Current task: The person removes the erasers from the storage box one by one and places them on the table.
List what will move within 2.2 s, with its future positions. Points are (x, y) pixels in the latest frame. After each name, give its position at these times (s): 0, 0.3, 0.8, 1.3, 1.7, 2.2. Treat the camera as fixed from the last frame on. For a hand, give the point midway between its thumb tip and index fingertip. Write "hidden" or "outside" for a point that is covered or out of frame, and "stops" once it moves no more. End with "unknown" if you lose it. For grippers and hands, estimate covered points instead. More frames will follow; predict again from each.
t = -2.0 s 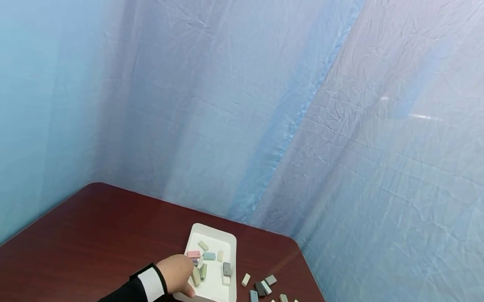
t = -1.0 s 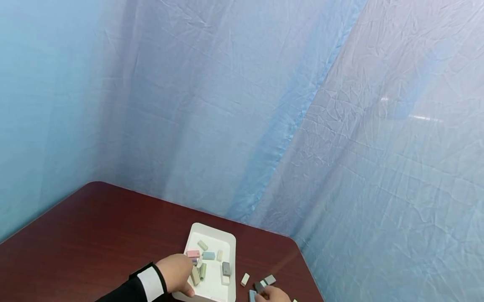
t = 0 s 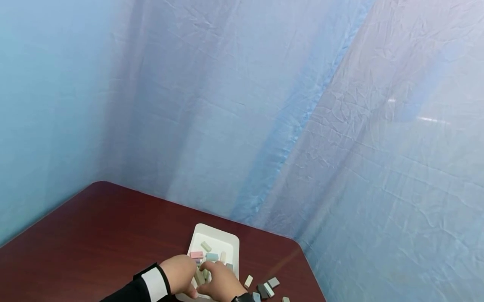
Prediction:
tan eraser: (199, 277) (199, 277) (201, 280) (209, 274) (212, 274) (216, 271)
right hand: (199, 279) (191, 276) (200, 289) (205, 279) (209, 278) (210, 274)

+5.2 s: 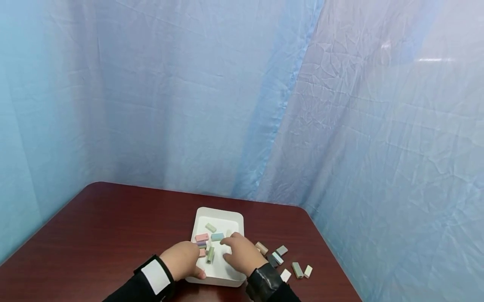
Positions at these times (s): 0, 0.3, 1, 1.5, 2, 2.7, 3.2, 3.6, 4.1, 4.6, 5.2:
gray eraser: hidden hidden hidden hidden hidden (228, 253) (260, 242) (284, 254) hidden hidden hidden
right hand: (224, 249) (225, 251) (227, 253) (227, 254) (225, 255) (226, 253) (256, 242) (283, 256) (289, 267) (293, 271) (294, 273)

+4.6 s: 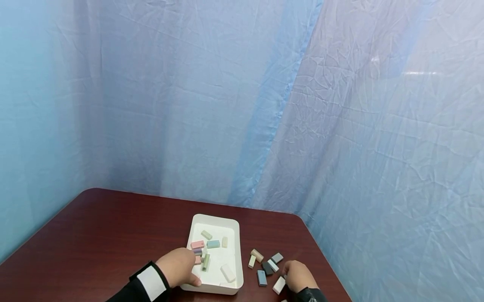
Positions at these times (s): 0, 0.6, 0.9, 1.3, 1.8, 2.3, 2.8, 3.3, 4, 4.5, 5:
purple and green eraser: (197, 252) (197, 252) (197, 252) (197, 252) (197, 252) (197, 252) hidden hidden (208, 248) hidden hidden
left hand: (196, 278) (195, 278) (195, 278) (196, 278) (197, 278) (196, 275) (204, 257) (204, 256) (211, 249) (180, 240) (159, 245)
right hand: (288, 277) (289, 280) (286, 274) (247, 260) (231, 267) stops

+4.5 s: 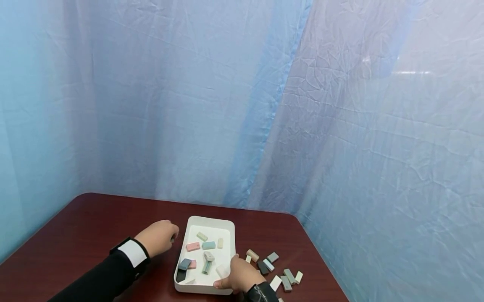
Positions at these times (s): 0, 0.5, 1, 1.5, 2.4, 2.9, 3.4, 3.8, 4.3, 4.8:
blue-gray eraser: (185, 264) (185, 264) (185, 264) (185, 264) hidden hidden (190, 254) hidden hidden hidden
left hand: (175, 241) (154, 246) (147, 248) (157, 238) (196, 268) (191, 269) (194, 259) (175, 252) (162, 259) (162, 259)

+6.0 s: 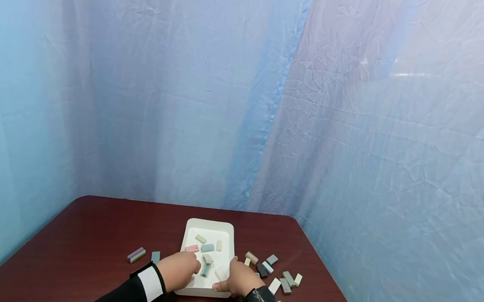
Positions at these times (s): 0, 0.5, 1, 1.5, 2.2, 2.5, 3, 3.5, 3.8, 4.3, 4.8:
long white eraser: hidden hidden hidden (196, 266) hidden hidden hidden hidden hidden (122, 276) (122, 276)
left hand: (195, 277) (194, 284) (201, 274) (203, 270) (167, 262) (144, 268) (139, 270) (170, 261) (190, 271) (190, 282) (191, 283)

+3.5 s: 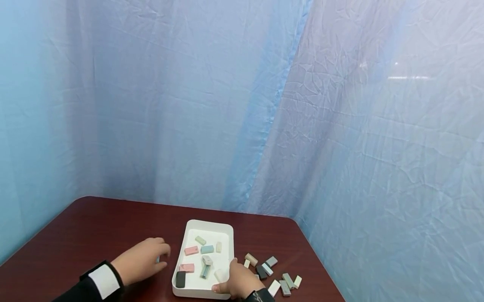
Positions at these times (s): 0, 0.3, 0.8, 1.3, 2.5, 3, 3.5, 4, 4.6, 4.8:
black eraser: (181, 279) (181, 279) hidden hidden hidden (192, 253) (166, 241) hidden hidden hidden
left hand: (170, 263) (190, 273) (190, 284) (191, 284) (201, 279) (198, 256) (171, 241) (164, 246) stops

